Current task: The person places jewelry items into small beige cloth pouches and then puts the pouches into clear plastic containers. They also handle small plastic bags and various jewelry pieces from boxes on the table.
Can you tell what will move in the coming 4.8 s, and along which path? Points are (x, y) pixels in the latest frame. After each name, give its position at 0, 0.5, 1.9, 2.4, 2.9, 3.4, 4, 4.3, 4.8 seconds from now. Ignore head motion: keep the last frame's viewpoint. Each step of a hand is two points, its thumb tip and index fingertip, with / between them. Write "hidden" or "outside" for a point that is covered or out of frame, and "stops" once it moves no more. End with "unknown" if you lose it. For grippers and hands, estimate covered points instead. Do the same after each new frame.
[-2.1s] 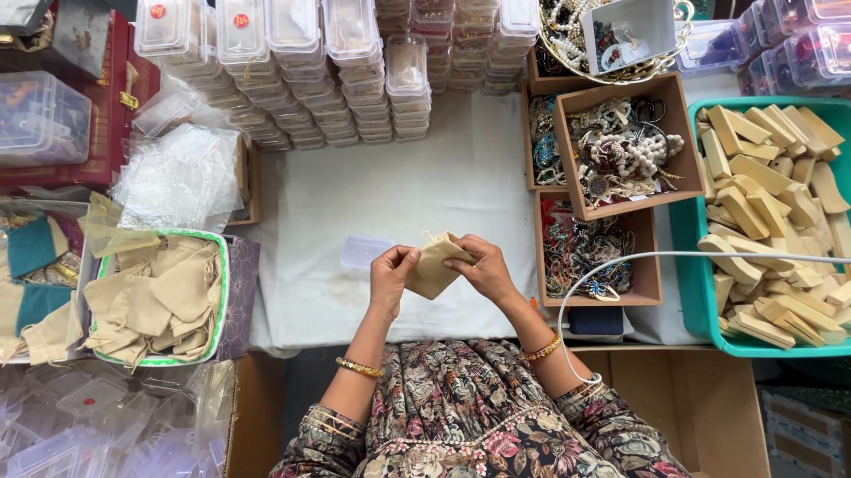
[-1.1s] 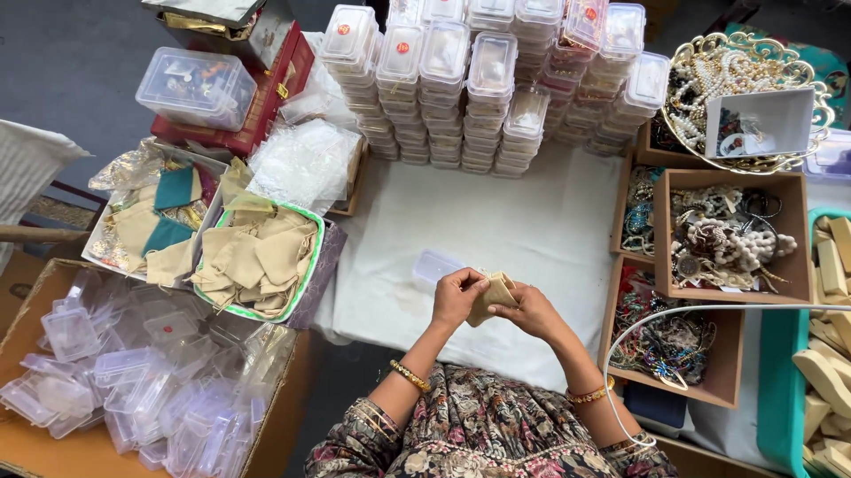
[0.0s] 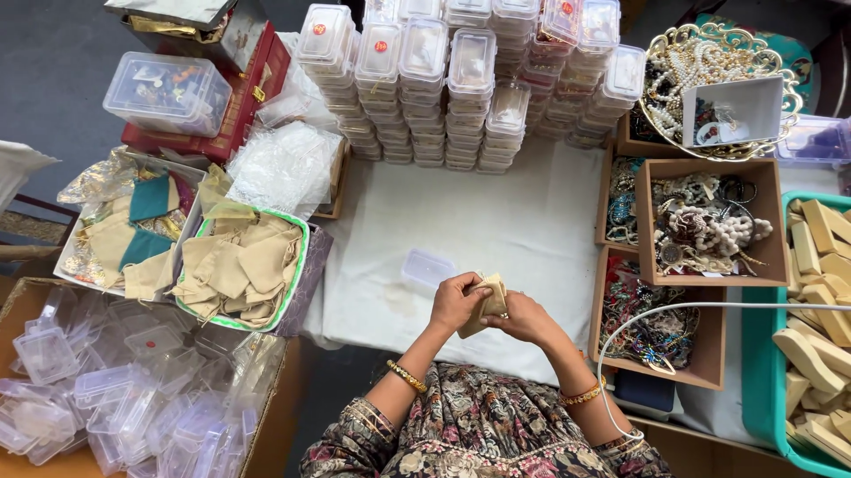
beige cloth pouch: (484, 304) (488, 273) (490, 314) (478, 332) (468, 321) (469, 321) (470, 332) (471, 323) (472, 313)
small clear plastic container: (427, 268) (427, 268) (424, 263) (454, 280) (462, 284) (465, 290) (458, 291) stops
left hand: (489, 288)/(482, 289) (482, 279)/(475, 277) (449, 290)/(463, 268) (444, 299)/(437, 265) (456, 304)/(446, 267) (452, 312)/(448, 273) (450, 312)/(445, 269) (450, 312)/(444, 269) (446, 315)/(447, 281)
right hand: (483, 322)/(492, 310) (505, 282)/(513, 260) (495, 317)/(500, 301) (486, 335)/(484, 321) (475, 327)/(478, 315) (471, 328)/(472, 317) (480, 339)/(479, 327) (478, 329)/(480, 318) (475, 315)/(479, 310)

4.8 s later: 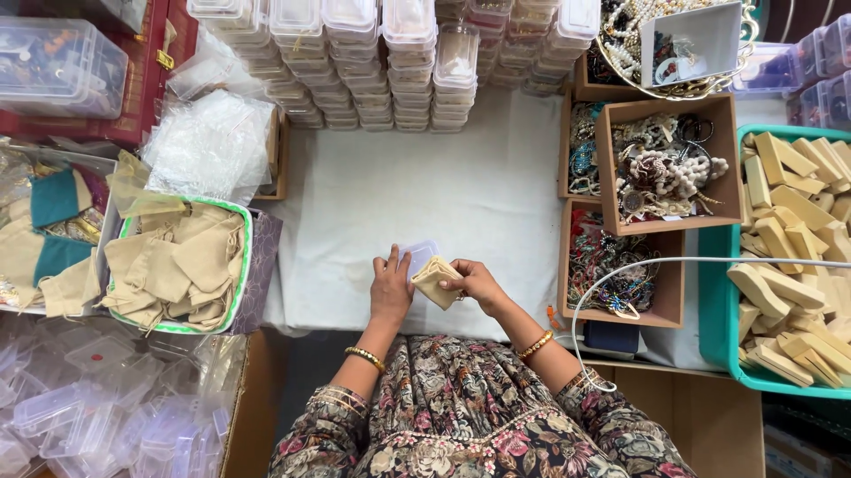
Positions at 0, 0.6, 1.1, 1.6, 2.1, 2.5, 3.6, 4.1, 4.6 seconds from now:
beige cloth pouch: (436, 281) (446, 279) (437, 282) (432, 282) (431, 284) (439, 286) (449, 259) (430, 258) (428, 257)
left hand: (410, 286)/(407, 252) (406, 282)/(404, 246) (403, 282)/(408, 253) (398, 270)/(388, 265) (399, 271)/(387, 262) (419, 289)/(398, 243) (403, 248)/(400, 253) (413, 242)/(409, 245) (423, 289)/(431, 273)
right hand: (440, 283)/(443, 277) (450, 276)/(441, 264) (440, 280)/(436, 275) (433, 283)/(436, 280) (433, 285)/(435, 279) (439, 286)/(443, 279) (458, 262)/(452, 254) (447, 260)/(441, 260) (451, 271)/(442, 264)

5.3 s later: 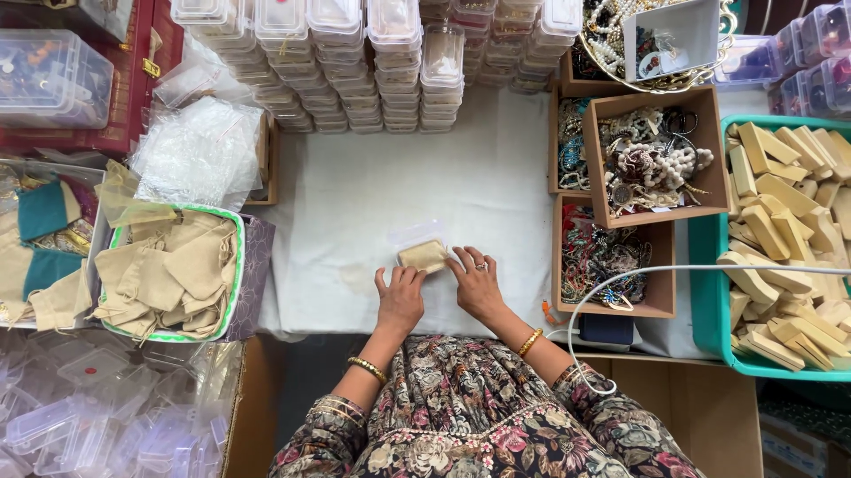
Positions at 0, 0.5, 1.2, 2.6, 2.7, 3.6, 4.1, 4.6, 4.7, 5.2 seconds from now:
small clear plastic container: (420, 251) (422, 251) (424, 259) (423, 262) (423, 262) (465, 66) (449, 41) (456, 47) stops
left hand: (416, 289)/(423, 273) (415, 285)/(423, 271) (426, 296)/(425, 269) (419, 284)/(391, 249) (414, 277)/(388, 256) (400, 282)/(401, 278) stops
right hand: (464, 281)/(448, 260) (464, 279)/(448, 252) (451, 299)/(443, 265) (448, 280)/(451, 240) (443, 283)/(449, 243) (493, 33)/(491, 22) (460, 53)/(471, 25) (468, 66)/(482, 25) (479, 77)/(492, 44) (471, 242)/(470, 213)

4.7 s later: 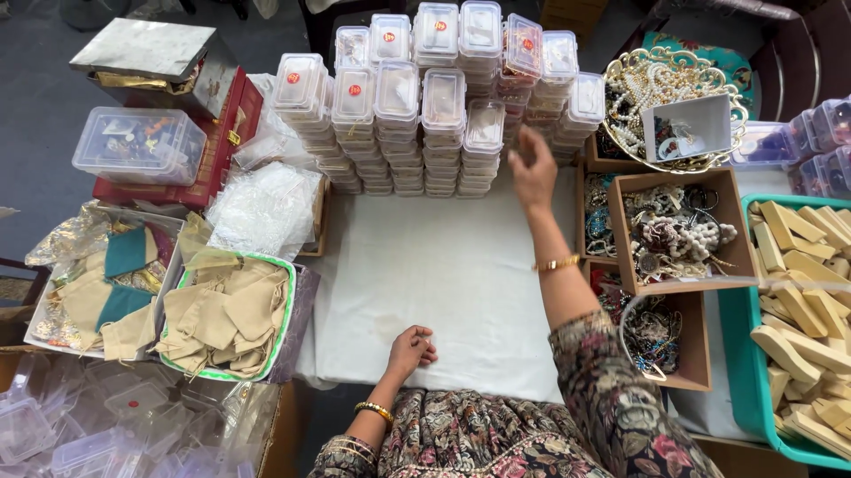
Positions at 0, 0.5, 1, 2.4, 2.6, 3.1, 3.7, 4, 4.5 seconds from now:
red bead necklace: hidden hidden hidden (631, 319) (655, 332) (616, 293) (662, 308) (664, 321) (640, 332)
right hand: (508, 154)/(521, 127) (495, 301)/(495, 273) (542, 301)/(542, 289) (641, 330)/(645, 327) (680, 336)/(674, 331) (611, 307)/(604, 298) (681, 312)/(681, 311) (692, 317)/(701, 314) (642, 336)/(641, 331)

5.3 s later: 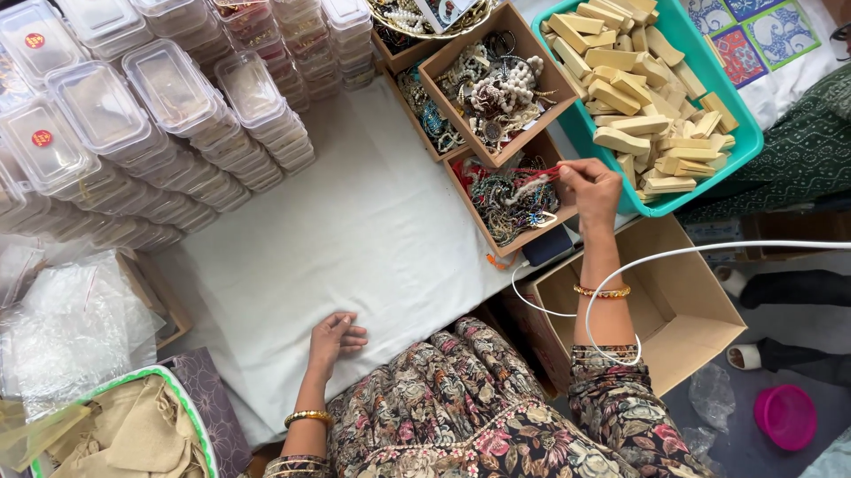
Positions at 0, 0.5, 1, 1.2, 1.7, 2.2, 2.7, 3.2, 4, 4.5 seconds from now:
red bead necklace: (535, 174) (509, 202) (383, 301) (376, 302) (363, 297) (378, 309) (413, 288) (399, 285) hidden hidden
left hand: (347, 317)/(356, 316) (395, 290)/(389, 268) (349, 279)/(387, 263) (358, 277)/(376, 286) (350, 262)/(355, 288) (364, 278)/(378, 280) (424, 283)/(420, 274) (412, 284)/(400, 252) (367, 278)/(373, 263) (402, 281)/(389, 253)
right hand: (561, 168)/(561, 162) (528, 202)/(528, 193) (394, 291)/(386, 284) (391, 283)/(391, 268) (407, 314)/(399, 310) (391, 305)/(380, 294) (418, 260)/(392, 257) (402, 257)/(376, 261) (400, 260)/(385, 251) (390, 263)/(366, 265)

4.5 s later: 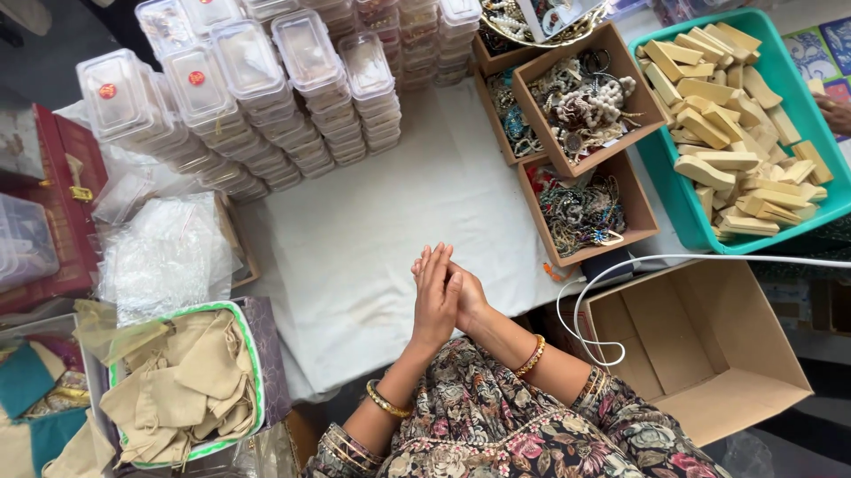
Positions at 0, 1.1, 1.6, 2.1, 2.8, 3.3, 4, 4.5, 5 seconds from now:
red bead necklace: hidden (425, 280) (404, 286) (386, 281) (436, 282) (392, 288) (411, 271) (420, 266) (416, 273)
small clear plastic bag: hidden hidden hidden hidden hidden (277, 234) (391, 261) (403, 260) (411, 273)
right hand: (446, 257)/(422, 255) (433, 258)/(414, 263) (409, 264)/(391, 272) (389, 257)/(373, 264) (441, 264)/(427, 264) (389, 273)/(380, 269) (404, 262)/(403, 267) (417, 260)/(413, 251) (419, 283)/(409, 263)

